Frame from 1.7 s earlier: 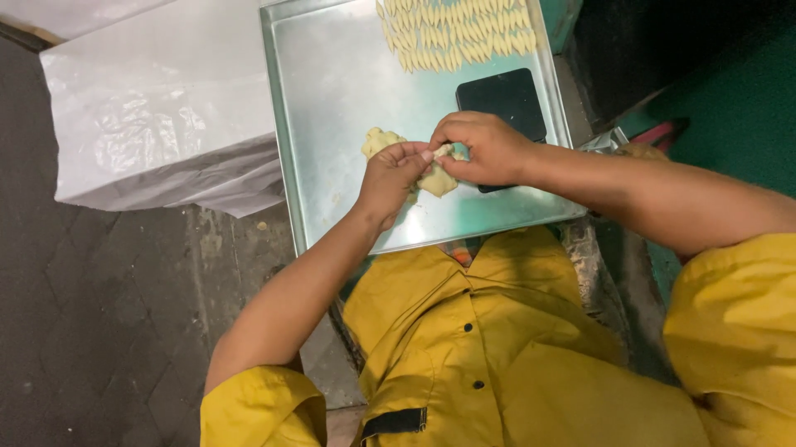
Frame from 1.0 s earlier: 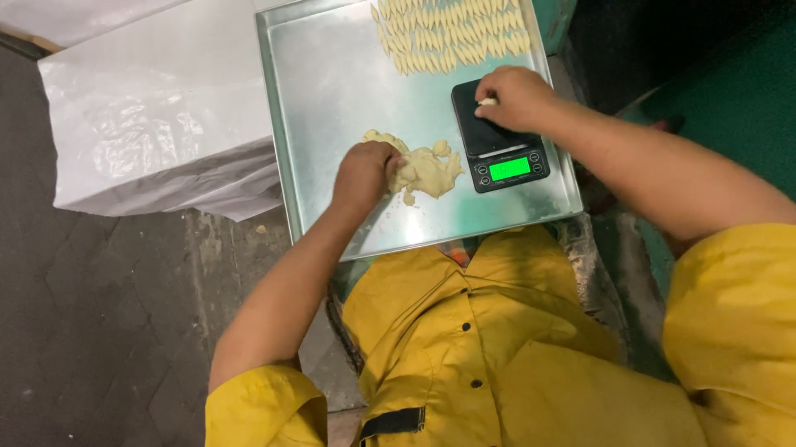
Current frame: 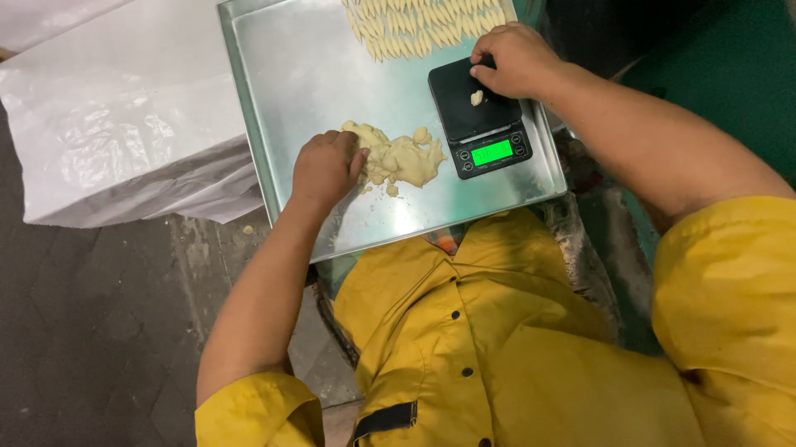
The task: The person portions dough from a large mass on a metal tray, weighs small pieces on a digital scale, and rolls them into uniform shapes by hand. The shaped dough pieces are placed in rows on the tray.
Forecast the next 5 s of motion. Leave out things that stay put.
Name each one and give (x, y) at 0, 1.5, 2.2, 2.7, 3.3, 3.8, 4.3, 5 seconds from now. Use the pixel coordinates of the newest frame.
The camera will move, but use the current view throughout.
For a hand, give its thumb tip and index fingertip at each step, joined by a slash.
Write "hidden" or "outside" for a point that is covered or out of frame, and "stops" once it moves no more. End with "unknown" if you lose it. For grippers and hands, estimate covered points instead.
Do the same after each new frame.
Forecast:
small dough piece: (476, 97) (441, 108) (403, 143) (397, 146) (425, 92) (424, 92) (433, 72) (448, 53)
small dough piece: hidden hidden (390, 146) (388, 145) (380, 134) (361, 129) (336, 123) (312, 116)
left hand: (361, 152)/(352, 146) (379, 141)/(384, 133) (398, 143)/(397, 133) (397, 150)/(396, 138) (382, 139)/(384, 130) (354, 125)/(360, 126) (335, 119)/(352, 111) (308, 113)/(329, 101)
right hand: (473, 71)/(474, 59) (445, 116)/(434, 104) (398, 150)/(395, 140) (396, 143)/(394, 144) (425, 99)/(421, 82) (418, 105)/(415, 89) (431, 73)/(419, 78) (447, 51)/(435, 49)

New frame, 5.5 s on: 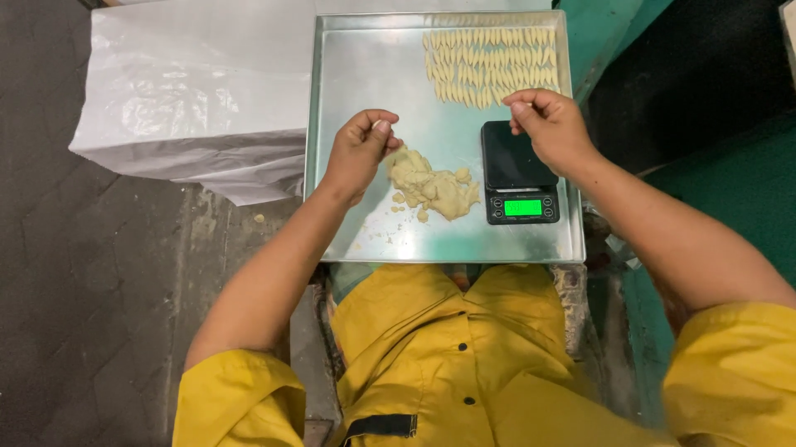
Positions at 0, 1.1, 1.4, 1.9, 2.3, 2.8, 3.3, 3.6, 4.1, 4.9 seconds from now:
small dough piece: (519, 106) (520, 99) (526, 94) (527, 91) (526, 97) (523, 100) (517, 100) (520, 103) (522, 101) (517, 106)
small dough piece: (383, 124) (369, 111) (359, 113) (368, 111) (369, 117) (378, 121) (375, 119) (367, 122) (365, 118) (380, 122)
left hand: (382, 123)/(394, 119) (369, 112)/(379, 106) (357, 113)/(370, 98) (365, 115)/(373, 96) (372, 118)/(381, 108) (380, 122)/(391, 110) (371, 122)/(384, 102) (374, 122)/(382, 119) (365, 116)/(377, 116) (383, 122)/(391, 122)
right hand: (518, 103)/(511, 98) (520, 101)/(512, 96) (527, 96)/(518, 78) (529, 94)/(518, 77) (522, 102)/(514, 87) (523, 101)/(513, 89) (519, 105)/(510, 86) (516, 107)/(512, 101) (523, 102)/(511, 100) (515, 104)/(511, 110)

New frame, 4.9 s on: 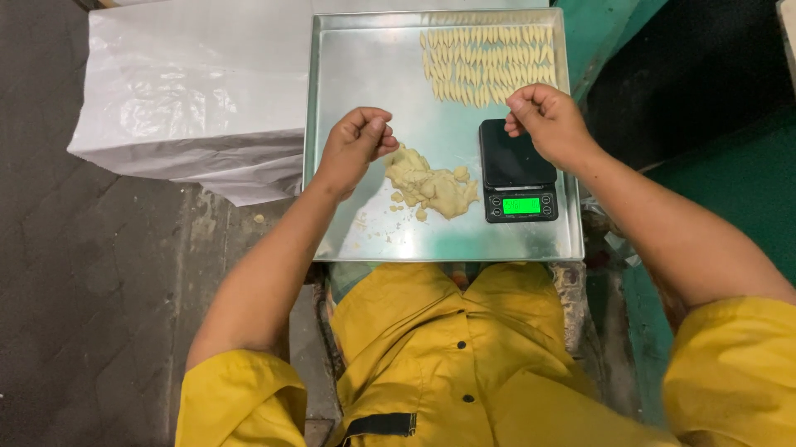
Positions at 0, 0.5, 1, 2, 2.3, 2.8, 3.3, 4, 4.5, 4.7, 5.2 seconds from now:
small dough piece: (515, 103) (514, 103) (457, 125) hidden hidden hidden (387, 157) (427, 84) (427, 87) hidden hidden
small dough piece: (378, 120) (375, 120) (408, 90) (404, 116) (390, 104) (393, 106) (395, 108) (387, 122) (381, 132) (379, 136) hidden
left hand: (380, 120)/(389, 121) (374, 121)/(384, 114) (379, 88)/(410, 76) (351, 165)/(398, 96) (328, 143)/(381, 73) (346, 167)/(375, 106) (327, 144)/(390, 99) (351, 133)/(349, 139) (351, 136)/(352, 133) (380, 126)/(381, 113) (332, 135)/(359, 78)
right hand: (513, 101)/(509, 107) (514, 104)/(503, 97) (464, 132)/(462, 99) (393, 121)/(399, 76) (390, 128)/(399, 79) (384, 138)/(398, 83) (392, 162)/(395, 141) (430, 84)/(430, 87) (436, 76)/(435, 74) (396, 85)/(407, 61) (369, 202)/(417, 73)

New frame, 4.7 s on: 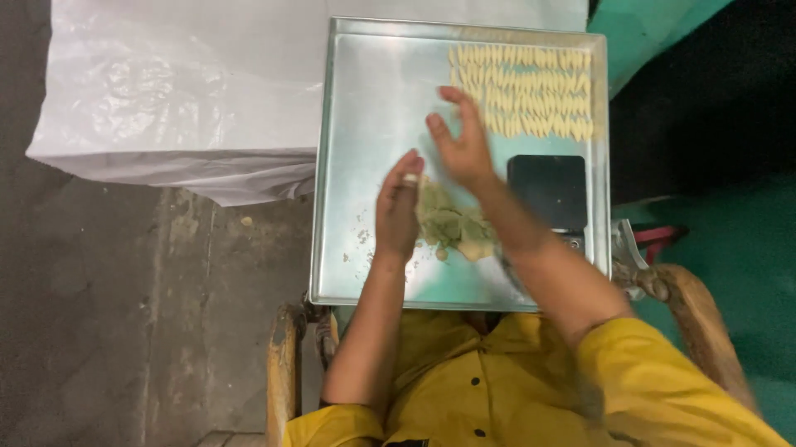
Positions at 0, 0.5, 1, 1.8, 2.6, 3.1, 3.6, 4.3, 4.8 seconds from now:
small dough piece: (410, 179) hidden hidden hidden (417, 205) (449, 52) (443, 56) (442, 65) (436, 75)
left hand: (415, 171)/(414, 152) (386, 218)/(414, 140) (378, 202)/(428, 145) (372, 217)/(422, 159) (351, 182)/(412, 136) (335, 166)/(371, 148) (344, 170)/(363, 156) (352, 171)/(371, 159) (359, 168)/(372, 160)
right hand: (431, 118)/(443, 92) (423, 295)/(486, 141) (457, 252)/(459, 132) (480, 168)/(453, 106) (411, 220)/(415, 203) (460, 49)/(460, 57) (451, 18)/(456, 23) (442, 65)/(439, 59) (440, 76)/(435, 73)

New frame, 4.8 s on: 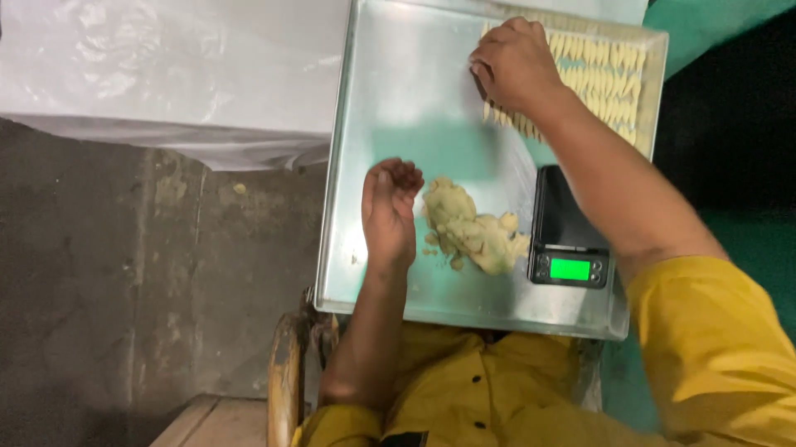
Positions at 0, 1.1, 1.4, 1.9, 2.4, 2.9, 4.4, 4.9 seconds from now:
small dough piece: (474, 65) (492, 51) (492, 51) (492, 51) (492, 51) (492, 51) hidden hidden
rough dough lump: hidden (460, 227) (476, 233) (582, 209) (571, 197) (571, 197) (569, 197) (564, 196)
left hand: (382, 176)/(396, 165) (483, 256)/(460, 209) (476, 248)/(469, 213) (493, 250)/(461, 206) (430, 241)/(407, 200) (407, 251)/(399, 206) stops
right hand: (478, 65)/(473, 60) (468, 238)/(465, 228) (480, 254)/(478, 249) (611, 219)/(590, 197) (638, 205)/(635, 201) (626, 201)/(626, 199) (589, 209)/(576, 181) (584, 208)/(569, 189)

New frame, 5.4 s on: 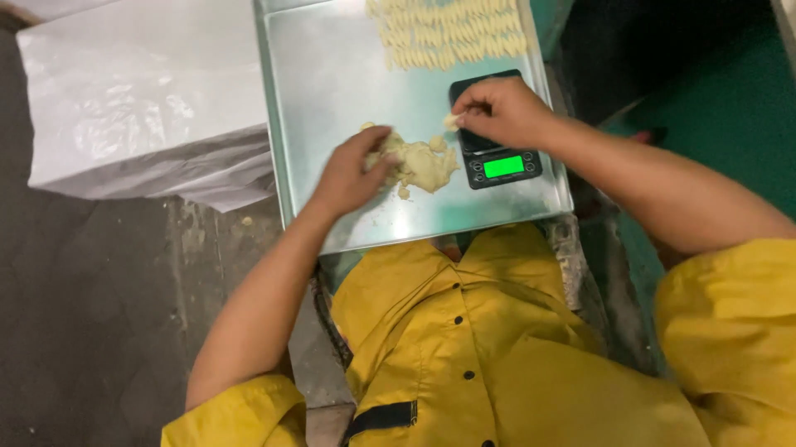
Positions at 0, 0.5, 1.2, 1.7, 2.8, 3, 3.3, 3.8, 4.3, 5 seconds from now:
rough dough lump: (451, 122) (419, 159) (431, 159) (483, 106) (486, 101) (486, 101) (486, 101) (486, 101) (487, 103) (426, 148)
left hand: (396, 157)/(390, 129) (424, 160)/(423, 153) (420, 174)/(415, 142) (384, 150)/(392, 137) (386, 179)/(390, 147) (386, 179)/(390, 147) (388, 182)/(390, 146) (389, 183)/(391, 147) (389, 181)/(390, 147) (415, 150)/(417, 151)
right hand: (458, 121)/(456, 114) (436, 161)/(433, 154) (432, 166)/(429, 155) (485, 103)/(471, 102) (535, 87)/(541, 63) (531, 90)/(537, 66) (530, 92)/(537, 66) (494, 98)/(488, 80) (490, 117)/(484, 98) (433, 154)/(422, 140)

